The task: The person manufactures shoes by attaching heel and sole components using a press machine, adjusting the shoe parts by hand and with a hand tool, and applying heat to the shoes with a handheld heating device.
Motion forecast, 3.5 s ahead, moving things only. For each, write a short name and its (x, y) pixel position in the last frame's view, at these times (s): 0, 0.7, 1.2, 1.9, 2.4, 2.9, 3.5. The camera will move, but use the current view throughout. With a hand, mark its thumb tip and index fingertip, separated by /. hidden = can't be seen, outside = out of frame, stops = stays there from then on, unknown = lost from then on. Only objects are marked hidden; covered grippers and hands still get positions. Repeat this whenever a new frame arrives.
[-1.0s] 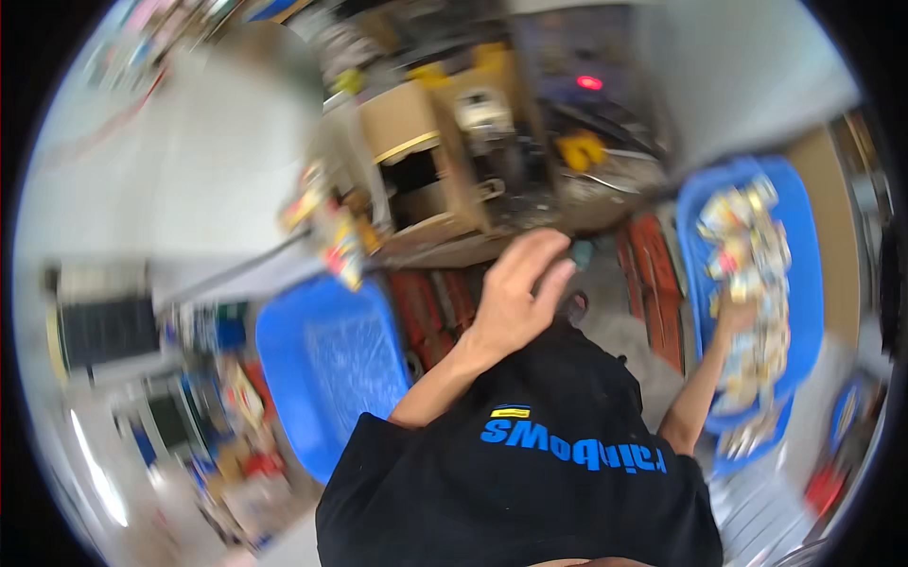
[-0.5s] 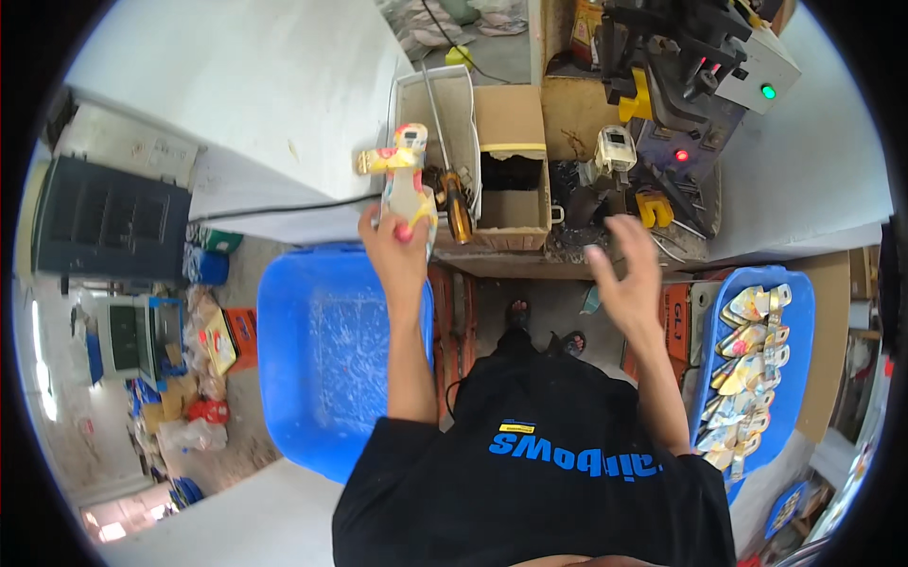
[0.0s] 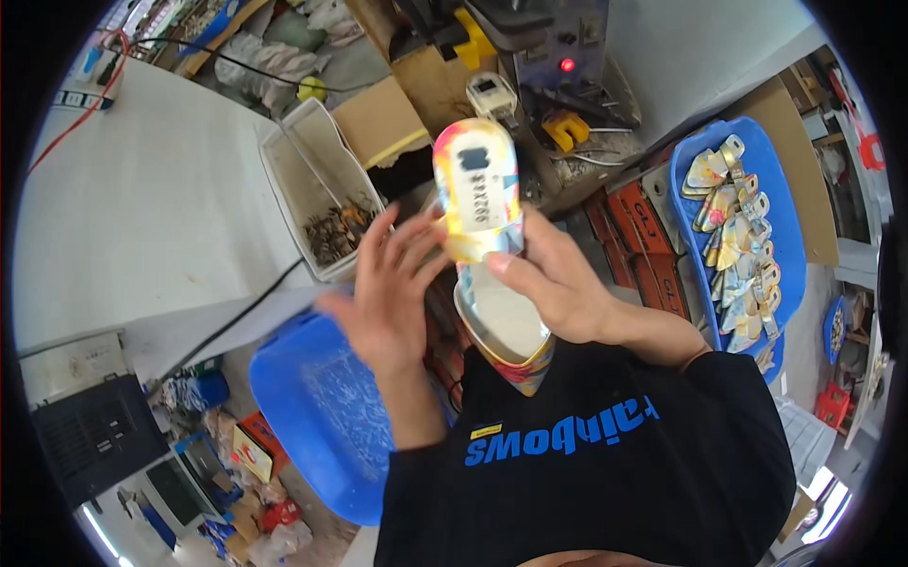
yellow floral pointed shoe: (492, 255) (635, 249) (606, 240) (618, 220) (618, 212) stops
black handheld heating tool: (586, 105) (586, 105) (568, 94) (661, 147) stops
left hand: (331, 295)/(398, 214) (570, 241)/(585, 233) (586, 222)/(577, 209) (606, 200)/(598, 190) (600, 193)/(595, 183) stops
right hand: (497, 252)/(481, 207) (601, 151)/(611, 154) (594, 112)/(576, 83) (644, 157)/(606, 139) (644, 155)/(604, 139) (640, 155)/(602, 141) (642, 150)/(607, 135)

